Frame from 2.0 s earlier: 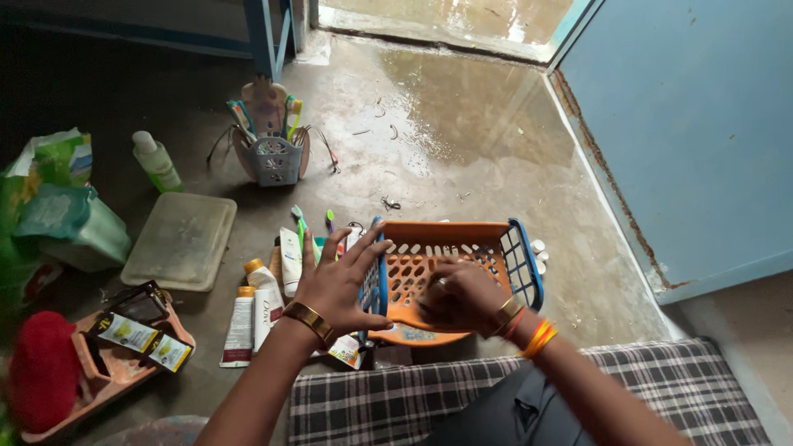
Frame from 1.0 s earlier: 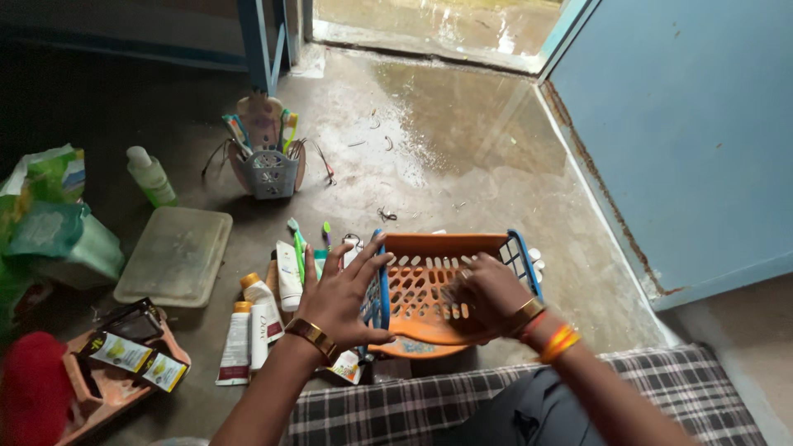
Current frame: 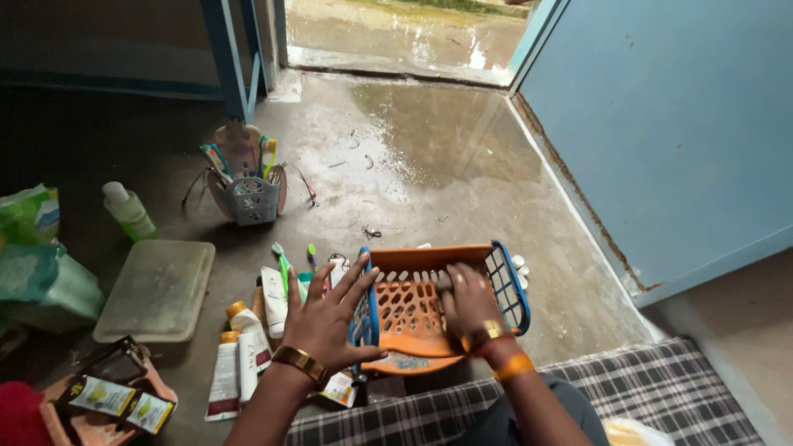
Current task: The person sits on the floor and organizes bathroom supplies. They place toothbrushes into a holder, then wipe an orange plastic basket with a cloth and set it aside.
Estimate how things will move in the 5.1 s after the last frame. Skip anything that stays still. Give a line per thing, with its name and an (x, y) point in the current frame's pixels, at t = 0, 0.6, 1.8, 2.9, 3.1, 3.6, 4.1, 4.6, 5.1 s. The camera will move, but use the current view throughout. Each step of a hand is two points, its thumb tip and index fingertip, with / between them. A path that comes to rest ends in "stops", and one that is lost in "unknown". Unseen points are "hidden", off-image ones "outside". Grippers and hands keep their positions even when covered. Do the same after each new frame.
grey cleaning cloth: (444, 286) (492, 299) (473, 298) (452, 303) (510, 239) (497, 258) (493, 243) (498, 265) (433, 250)
left hand: (380, 360)/(372, 271) (379, 358)/(348, 293) (419, 371)/(386, 258) (417, 372)/(386, 258) (416, 370)/(384, 260) (411, 374)/(386, 258) (411, 372)/(384, 260) (409, 377)/(383, 260) (410, 377)/(378, 261)
right hand: (448, 298)/(449, 278) (474, 334)/(480, 303) (469, 336)/(468, 291) (466, 324)/(468, 294) (511, 268)/(515, 247) (500, 258)/(504, 246) (496, 249)/(497, 252) (502, 267)/(507, 259) (442, 267)/(428, 248)

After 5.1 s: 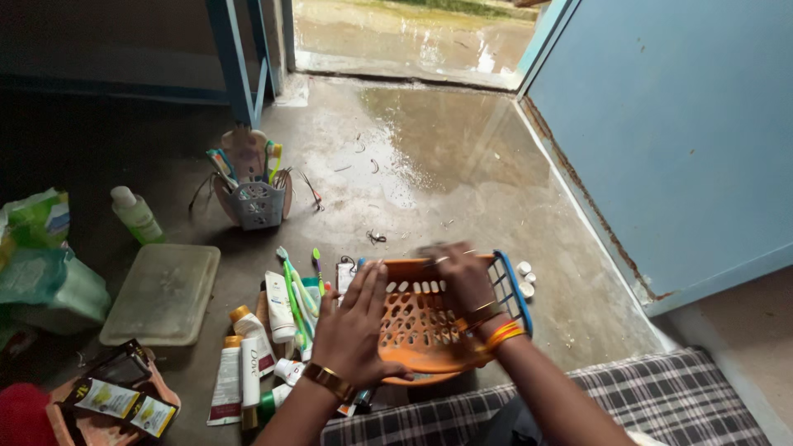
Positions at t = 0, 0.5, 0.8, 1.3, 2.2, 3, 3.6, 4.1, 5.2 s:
orange plastic basket rack with blue sides: (431, 315) (445, 315) (432, 313) (445, 308) (443, 301) (447, 307) stops
grey cleaning cloth: (436, 254) (401, 262) (471, 253) (374, 251) (398, 328) (400, 295) (370, 289) (371, 289) (375, 282)
left hand: (412, 383)/(381, 265) (412, 377)/(380, 258) (411, 383)/(382, 259) (418, 381)/(374, 258) (406, 383)/(374, 264) (391, 372)/(360, 254) (385, 362)/(352, 252) (387, 357)/(349, 249) (389, 370)/(345, 252)
right hand: (445, 271)/(432, 252) (410, 278)/(400, 259) (476, 265)/(466, 250) (372, 259)/(369, 248) (408, 344)/(401, 334) (411, 295)/(404, 275) (364, 282)/(361, 269) (369, 283)/(368, 274) (371, 256)/(377, 260)

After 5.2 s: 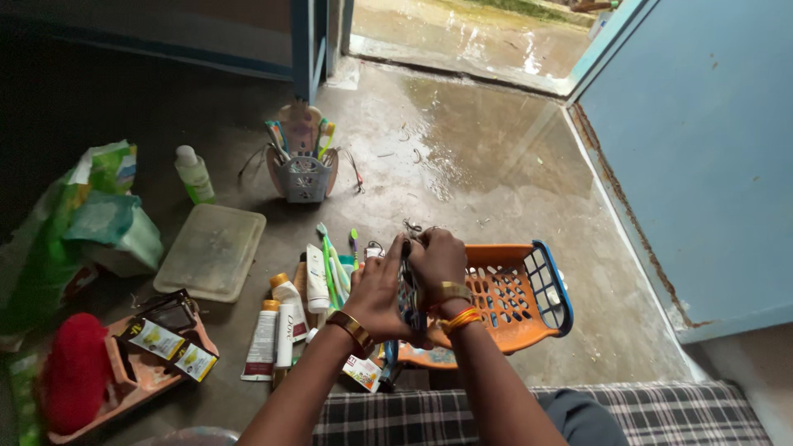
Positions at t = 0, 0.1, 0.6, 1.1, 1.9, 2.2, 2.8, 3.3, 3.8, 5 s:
grey cleaning cloth: (415, 266) (415, 269) (414, 266) (416, 290) (439, 315) (441, 320) (433, 334) (439, 332) (443, 322) (428, 338)
left hand: (425, 349)/(394, 233) (424, 349)/(394, 233) (423, 347)/(395, 233) (421, 345)/(401, 233) (430, 305)/(405, 229) (426, 305)/(402, 232) (427, 305)/(406, 235) stops
right hand: (414, 241)/(419, 246) (413, 242)/(419, 245) (413, 240)/(422, 243) (418, 273)/(428, 278) (429, 348)/(435, 329) (414, 361)/(433, 329) (415, 345)/(432, 309) (411, 359)/(417, 353) (405, 338)/(430, 314) (408, 353)/(436, 307)

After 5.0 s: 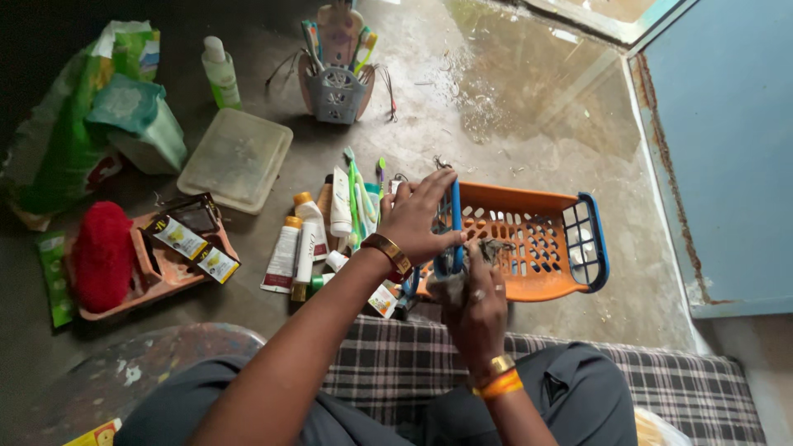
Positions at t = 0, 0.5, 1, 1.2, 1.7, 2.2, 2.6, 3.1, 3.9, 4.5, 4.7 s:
orange plastic basket rack with blue sides: (520, 243) (519, 243) (521, 240) (518, 239) (511, 240) (507, 238) (509, 239) (509, 234) (506, 237) (511, 245) (495, 253)
grey cleaning cloth: (458, 275) (470, 280) (467, 270) (486, 276) (596, 245) (562, 237) (583, 261) (565, 259) (524, 282) (577, 290) (568, 295)
left hand: (459, 243)/(449, 173) (461, 238)/(447, 164) (460, 234)/(445, 167) (458, 234)/(443, 168) (479, 261)/(478, 189) (474, 253)/(477, 192) (474, 257)/(476, 192) (479, 258)/(479, 191) (477, 258)/(480, 190) (479, 260)/(478, 190) (489, 244)/(494, 214)
right hand: (434, 286)/(475, 245) (447, 294)/(479, 240) (449, 280)/(458, 265) (485, 272)/(492, 258) (639, 210)/(630, 216) (577, 210)/(579, 220) (613, 256)/(606, 237) (567, 253)/(577, 233) (540, 253)/(589, 220) (596, 259)/(609, 249) (578, 263)/(581, 251)

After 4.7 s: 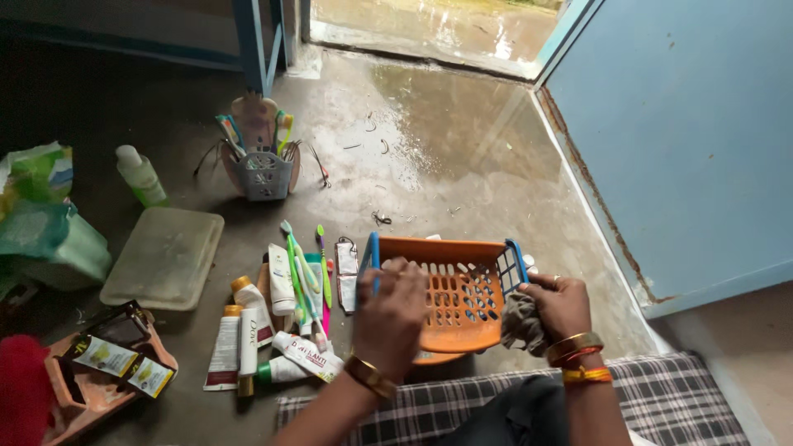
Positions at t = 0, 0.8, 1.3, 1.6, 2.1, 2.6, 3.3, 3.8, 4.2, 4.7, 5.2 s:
orange plastic basket rack with blue sides: (446, 295) (442, 290) (438, 290) (440, 293) (447, 295) (438, 289) (439, 295) (443, 274) (450, 278) (458, 268) (457, 269)
grey cleaning cloth: (523, 322) (531, 320) (530, 321) (528, 323) (523, 323) (492, 249) (518, 322) (516, 326) (498, 328) (476, 332) (454, 335)
left hand: (427, 294)/(425, 264) (521, 268)/(518, 269) (517, 266)/(513, 274) (512, 247)/(504, 258) (404, 248)/(395, 213) (376, 255)/(378, 219) (376, 244)/(375, 216) (411, 258)/(375, 220) (402, 350)/(402, 279) (414, 344)/(413, 274) (417, 339)/(410, 273)
right hand: (524, 289)/(525, 276) (529, 281)/(523, 270) (526, 285)/(523, 272) (525, 287)/(521, 276) (524, 283)/(524, 273) (496, 225)/(498, 232) (522, 331)/(535, 313) (530, 320)/(520, 316) (439, 312)/(442, 296) (413, 307)/(412, 290) (442, 344)/(441, 323)

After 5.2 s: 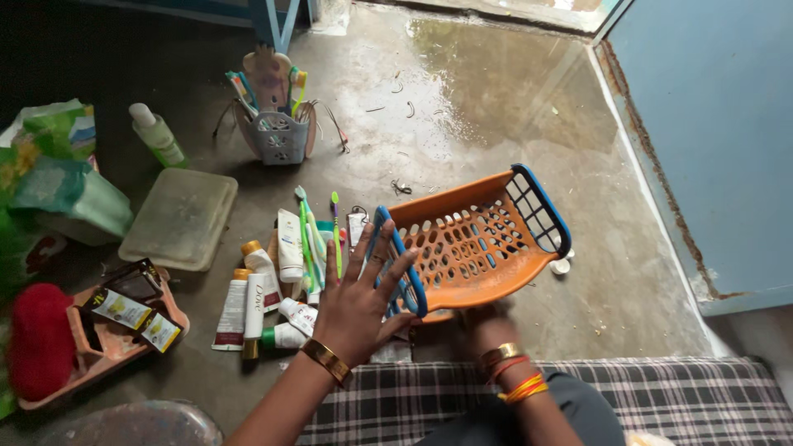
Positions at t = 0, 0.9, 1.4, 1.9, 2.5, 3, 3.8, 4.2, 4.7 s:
orange plastic basket rack with blue sides: (468, 248) (469, 245) (468, 248) (473, 261) (476, 254) (472, 254) (467, 259) (475, 275) (487, 259)
grey cleaning cloth: (468, 318) (443, 328) (397, 337) (521, 315) (495, 311) (474, 325) (439, 348) (437, 343) (438, 327)
left hand: (420, 319)/(416, 248) (420, 313)/(411, 246) (420, 314)/(409, 244) (408, 315)/(407, 243) (412, 320)/(405, 243) (408, 317)/(408, 242) (412, 317)/(405, 245) (403, 316)/(408, 247) (406, 286)/(406, 235)
right hand: (455, 326)/(456, 305) (445, 317)/(460, 309) (390, 333)/(402, 315) (524, 293)/(528, 286) (493, 296)/(505, 295) (388, 309)/(400, 307) (452, 346)/(449, 336) (445, 324)/(448, 327) (436, 327)/(450, 323)

